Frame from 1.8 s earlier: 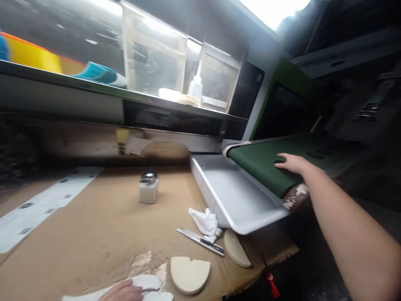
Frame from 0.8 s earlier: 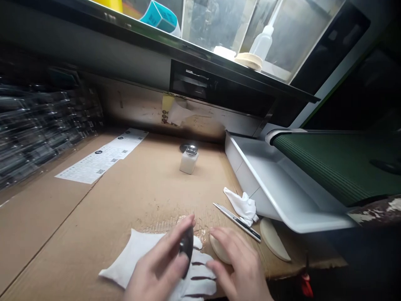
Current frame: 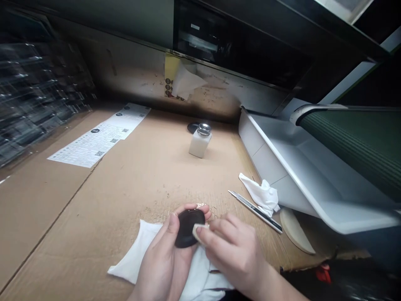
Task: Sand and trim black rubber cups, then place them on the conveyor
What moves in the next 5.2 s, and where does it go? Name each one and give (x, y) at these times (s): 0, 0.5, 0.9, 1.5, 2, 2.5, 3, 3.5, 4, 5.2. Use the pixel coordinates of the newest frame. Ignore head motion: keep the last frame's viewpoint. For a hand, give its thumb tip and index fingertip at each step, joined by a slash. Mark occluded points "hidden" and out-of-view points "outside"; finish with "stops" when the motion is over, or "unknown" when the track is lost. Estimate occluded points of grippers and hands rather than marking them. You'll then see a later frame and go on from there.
black rubber cup: (189, 228) (192, 231) (192, 228) (193, 229) (192, 230) (190, 229) (189, 231) (193, 234) (192, 233) (187, 237)
beige half-round sanding pad: (202, 232) (248, 212) (209, 251) (206, 244) (203, 262) (194, 252) (188, 250) (203, 238) (236, 210) (189, 213)
left hand: (176, 211)/(194, 208) (178, 211)/(194, 206) (176, 210)/(195, 204) (180, 211)/(198, 209) (179, 214)/(195, 209) (179, 214)/(195, 207) (180, 215)/(195, 209) (183, 217)/(201, 213) (175, 212)/(198, 211) (173, 212)/(195, 207)
right hand: (208, 238)/(197, 229) (241, 218)/(236, 204) (212, 254)/(200, 249) (216, 241)/(204, 231) (213, 268)/(203, 261) (200, 261)/(188, 252) (192, 268)/(179, 257) (221, 239)/(206, 239) (228, 215)/(227, 202) (192, 230)/(186, 220)

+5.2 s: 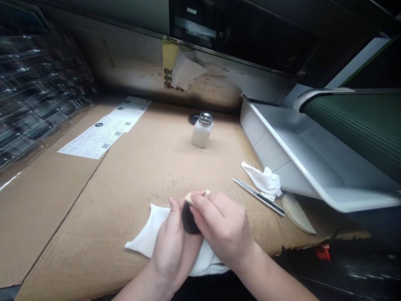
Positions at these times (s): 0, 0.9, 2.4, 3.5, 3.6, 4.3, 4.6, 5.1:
black rubber cup: (192, 217) (197, 213) (198, 213) (201, 213) (199, 213) stops
beige half-round sanding pad: (193, 199) (184, 225) (188, 230) (211, 194) (226, 194) (215, 195) (247, 198) (209, 220)
left hand: (178, 196)/(199, 191) (171, 196)/(204, 194) (172, 195)/(203, 194) (187, 196)/(203, 192) (185, 196)/(201, 191) (185, 196)/(201, 193) (182, 196)/(201, 192) (176, 199)/(201, 192)
right hand: (197, 211)/(191, 202) (195, 238)/(184, 227) (199, 245)/(188, 231) (226, 206)/(218, 194) (233, 198)/(226, 188) (227, 201)/(219, 195) (251, 200)/(245, 192) (225, 230)/(215, 219)

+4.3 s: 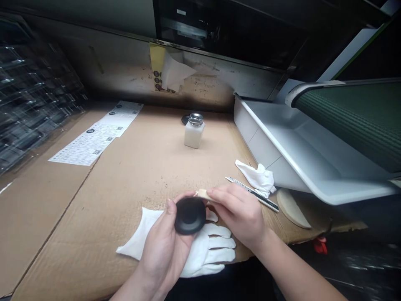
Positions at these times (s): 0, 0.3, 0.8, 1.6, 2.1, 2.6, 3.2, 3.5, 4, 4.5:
beige half-round sanding pad: (207, 196) (241, 197) (201, 221) (222, 184) (234, 215) stops
small white wiping cloth: (258, 177) (258, 177) (258, 177) (258, 177) (258, 177) (243, 168) (229, 159) (210, 127) (206, 126) (179, 197)
left hand: (176, 198)/(192, 194) (173, 199)/(192, 194) (166, 202)/(191, 194) (173, 198)/(192, 193) (171, 199)/(186, 189) (174, 201)/(187, 190) (172, 201)/(186, 192) (171, 200)/(183, 191) (168, 201)/(187, 193) (181, 200)/(192, 194)
right hand: (217, 201)/(208, 195) (243, 199)/(236, 192) (216, 231)/(204, 220) (231, 197)/(220, 187) (242, 193)/(239, 183) (245, 177)/(241, 171) (225, 136)/(223, 140) (198, 114)/(196, 114) (199, 117)/(197, 119) (190, 197)/(193, 201)

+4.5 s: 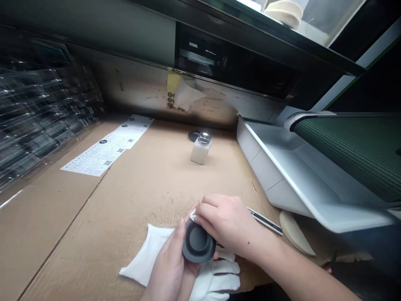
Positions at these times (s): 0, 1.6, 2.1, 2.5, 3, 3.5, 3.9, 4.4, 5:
black rubber cup: (199, 240) hidden hidden (125, 195) stops
black rubber cup: hidden outside (377, 175) (329, 202) (241, 253) (197, 229) (194, 228) (196, 231) (193, 227)
small white wiping cloth: (194, 216) outside outside (362, 205) (248, 226) (243, 175) (239, 175) (257, 189) (257, 189)
silver and black utility knife: (264, 221) (264, 221) (264, 221) (264, 221) (264, 221) (264, 221) (264, 221) (246, 208) (202, 226)
right hand: (199, 215)/(201, 219) outside unknown

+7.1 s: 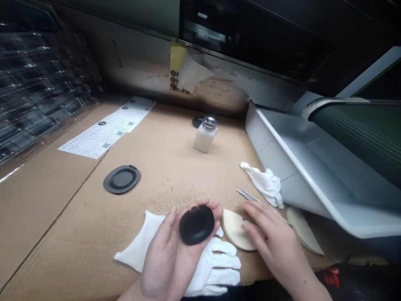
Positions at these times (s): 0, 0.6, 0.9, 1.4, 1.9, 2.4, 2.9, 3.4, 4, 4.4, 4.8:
beige half-round sanding pad: (237, 229) (211, 244) (209, 209) (238, 201) (197, 244) (189, 223) (220, 235) (212, 233) (199, 214) (258, 196) (260, 216)
left hand: (179, 206)/(205, 203) (185, 206)/(205, 202) (187, 205)/(204, 200) (188, 206)/(204, 201) (185, 206)/(202, 202) (181, 204)/(204, 203) (178, 203)/(204, 199) (185, 205)/(210, 204) (185, 205)/(207, 202) (184, 205)/(208, 201) (180, 203)/(207, 199)
right hand: (244, 223)/(241, 205) (217, 250)/(205, 240) (218, 219)/(209, 213) (234, 201)/(226, 195) (209, 251)/(200, 247) (199, 228)/(190, 222) (222, 241)/(212, 235) (220, 243)/(209, 231) (210, 226)/(201, 214) (244, 195)/(246, 184) (257, 216)/(254, 206)

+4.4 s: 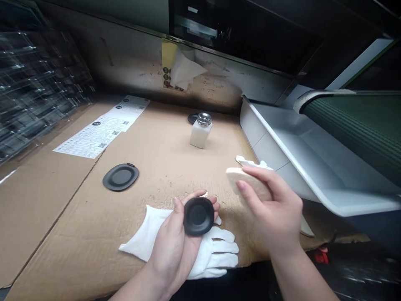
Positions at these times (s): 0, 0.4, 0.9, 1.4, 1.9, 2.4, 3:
beige half-round sanding pad: (248, 183) (252, 204) (239, 199) (247, 211) (207, 237) (243, 194) hidden
right hand: (237, 184)/(238, 173) (251, 204)/(248, 196) (242, 209)/(235, 202) (244, 214)/(238, 201) (212, 239)/(202, 225) (243, 200)/(234, 187) (222, 210)/(218, 200)

